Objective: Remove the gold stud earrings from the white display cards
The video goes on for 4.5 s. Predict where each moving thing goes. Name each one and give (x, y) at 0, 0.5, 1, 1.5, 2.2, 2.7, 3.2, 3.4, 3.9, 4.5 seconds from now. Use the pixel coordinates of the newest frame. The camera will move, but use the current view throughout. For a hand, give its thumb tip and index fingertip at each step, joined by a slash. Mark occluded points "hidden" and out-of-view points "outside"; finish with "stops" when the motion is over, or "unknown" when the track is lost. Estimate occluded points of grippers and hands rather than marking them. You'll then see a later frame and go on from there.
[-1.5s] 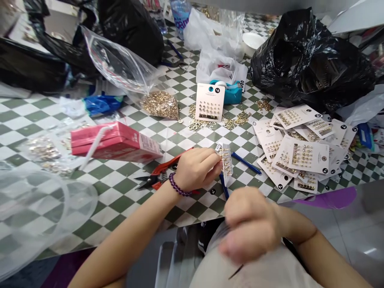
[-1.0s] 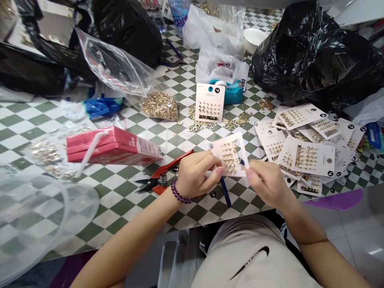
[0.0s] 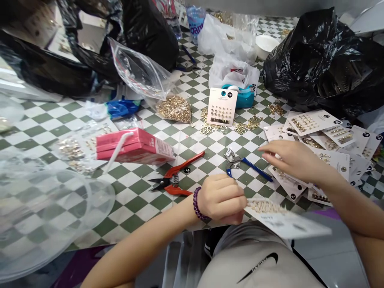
white earring display card: (285, 219) (274, 188) (238, 132) (239, 135) (242, 138) (195, 95) (197, 99) (198, 103) (205, 106) (226, 122)
left hand: (243, 206)/(247, 205) (243, 190)/(246, 193) (229, 152)/(228, 164) (240, 163)/(234, 167) (236, 161)/(238, 161) (199, 129)/(201, 130) (200, 127)/(201, 130) (200, 126)/(201, 131) (206, 132)/(208, 135) (221, 145)/(222, 146)
right hand: (263, 155)/(258, 154) (226, 129)/(226, 134) (273, 74)/(273, 77) (244, 152)/(244, 155) (242, 159)/(242, 161) (238, 146)/(235, 137) (215, 132)/(216, 130) (222, 133)/(222, 135) (230, 162)/(229, 164) (236, 148)/(231, 148)

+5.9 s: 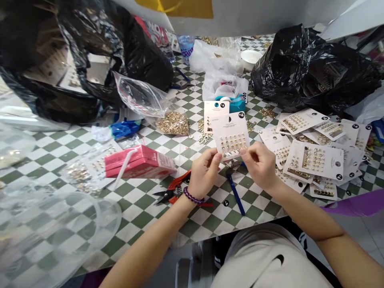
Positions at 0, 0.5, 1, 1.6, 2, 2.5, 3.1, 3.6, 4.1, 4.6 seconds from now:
white earring display card: (231, 136) (232, 132) (232, 138) (216, 145) (210, 146) (209, 144) (206, 141) (210, 150) (225, 162) (224, 165)
left hand: (221, 153)/(223, 154) (217, 149)/(212, 145) (218, 148)/(210, 151) (219, 150)/(214, 151) (220, 155)/(216, 152) (222, 159)/(217, 152) (222, 152)/(220, 154) (230, 164)/(227, 167) (234, 170)/(230, 174) (235, 173)/(229, 181)
right hand: (242, 150)/(248, 159) (244, 147)/(242, 145) (237, 160)/(238, 153) (229, 184)/(226, 170) (267, 118)/(265, 120) (265, 121)/(263, 122) (266, 122)/(266, 124) (237, 165)/(235, 167) stops

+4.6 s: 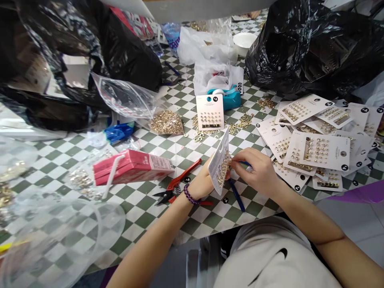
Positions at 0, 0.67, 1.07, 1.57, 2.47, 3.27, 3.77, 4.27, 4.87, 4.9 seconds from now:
white earring display card: (220, 162) (220, 189) (236, 186) (237, 189) (240, 189) (239, 187) (238, 188) stops
right hand: (235, 161)/(233, 163) (234, 162)/(234, 165) (235, 162)/(233, 164) (252, 176)/(248, 176) (247, 173)/(247, 171) (239, 172)/(239, 172) (239, 172)/(238, 174) (239, 176)/(238, 175) stops

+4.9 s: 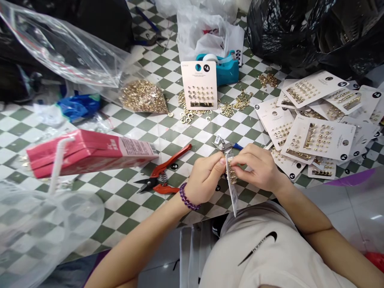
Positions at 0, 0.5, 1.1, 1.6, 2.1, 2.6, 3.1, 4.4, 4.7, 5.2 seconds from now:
left hand: (226, 158)/(220, 174) (225, 161)/(220, 174) (231, 160)/(230, 164) (233, 159)/(230, 166) (231, 157)/(230, 166) (231, 158)/(231, 167) (231, 158)/(231, 167) (232, 159)/(229, 171) (233, 160)/(228, 170) (236, 161)/(228, 173)

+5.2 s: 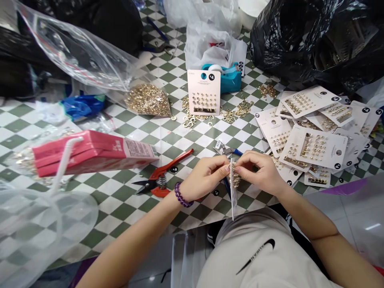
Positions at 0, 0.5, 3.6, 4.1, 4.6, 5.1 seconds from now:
white earring display card: (233, 185) (233, 185) (233, 179) (233, 179) (231, 177) (227, 173)
small white plastic bag: hidden hidden hidden hidden (215, 37) (221, 51)
left hand: (236, 166)/(228, 178) (235, 166)/(227, 178) (228, 158)/(223, 170) (228, 158)/(222, 169) (227, 157)/(222, 169) (224, 153)/(226, 164)

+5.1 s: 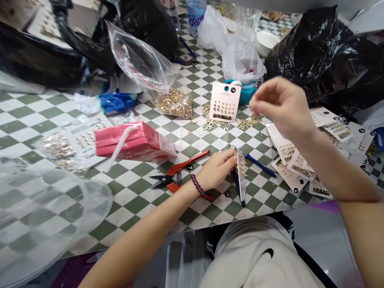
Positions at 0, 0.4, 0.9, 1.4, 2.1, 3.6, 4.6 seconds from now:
left hand: (240, 156)/(239, 166) (239, 157)/(234, 167) (242, 159)/(238, 162) (245, 162)/(240, 163) (241, 165)/(237, 172) (246, 162)/(236, 166) (242, 162)/(233, 172)
right hand: (248, 105)/(255, 99) (247, 158)/(250, 155) (246, 158)/(252, 157) (248, 159)/(255, 160) stops

